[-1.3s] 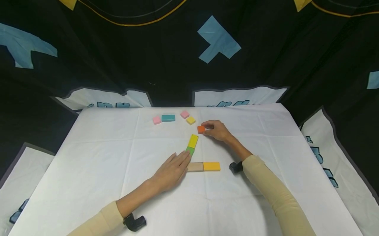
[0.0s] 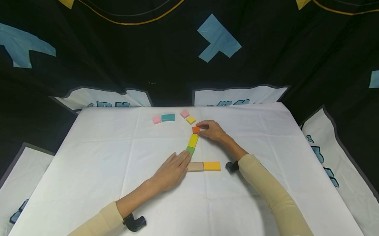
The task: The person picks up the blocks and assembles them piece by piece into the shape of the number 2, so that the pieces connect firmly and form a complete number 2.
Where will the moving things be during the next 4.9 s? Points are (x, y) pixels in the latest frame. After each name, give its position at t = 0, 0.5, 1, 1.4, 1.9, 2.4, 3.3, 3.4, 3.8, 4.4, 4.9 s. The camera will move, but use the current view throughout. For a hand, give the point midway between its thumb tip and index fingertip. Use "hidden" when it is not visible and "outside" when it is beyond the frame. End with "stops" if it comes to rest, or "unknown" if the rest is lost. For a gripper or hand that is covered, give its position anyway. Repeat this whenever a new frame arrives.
right hand: (192, 129) (192, 128) (192, 129) (191, 129) (191, 129) (191, 128) (190, 118) (190, 118) stops

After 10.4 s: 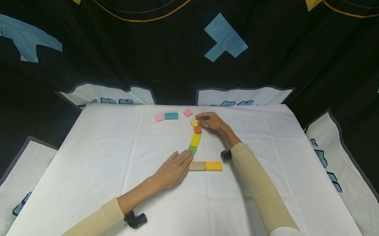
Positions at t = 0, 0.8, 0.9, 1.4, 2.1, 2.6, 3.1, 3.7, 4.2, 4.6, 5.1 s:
right hand: (192, 119) (186, 112) (185, 112) (183, 112) (183, 114) (185, 114) stops

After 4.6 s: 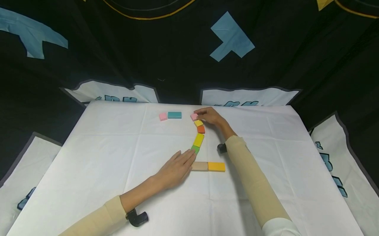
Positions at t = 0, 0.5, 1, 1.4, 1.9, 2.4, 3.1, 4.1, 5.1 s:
right hand: (191, 115) (190, 116) (190, 116) (191, 116) (190, 116) (190, 116) (189, 114) (192, 123) (191, 126)

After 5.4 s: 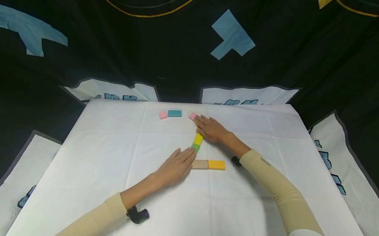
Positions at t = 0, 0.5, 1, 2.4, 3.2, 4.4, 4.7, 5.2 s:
left hand: (190, 158) (189, 154) (179, 130) (170, 110) (172, 112) stops

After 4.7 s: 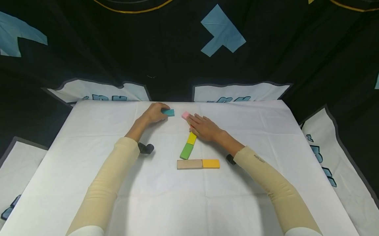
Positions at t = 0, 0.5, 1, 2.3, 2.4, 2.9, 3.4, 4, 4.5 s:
teal rectangular block: (168, 113) (171, 112) (174, 113) stops
left hand: (164, 113) (167, 112) (169, 113) (172, 113) (171, 113) (172, 113) (165, 112) (154, 112) (151, 114)

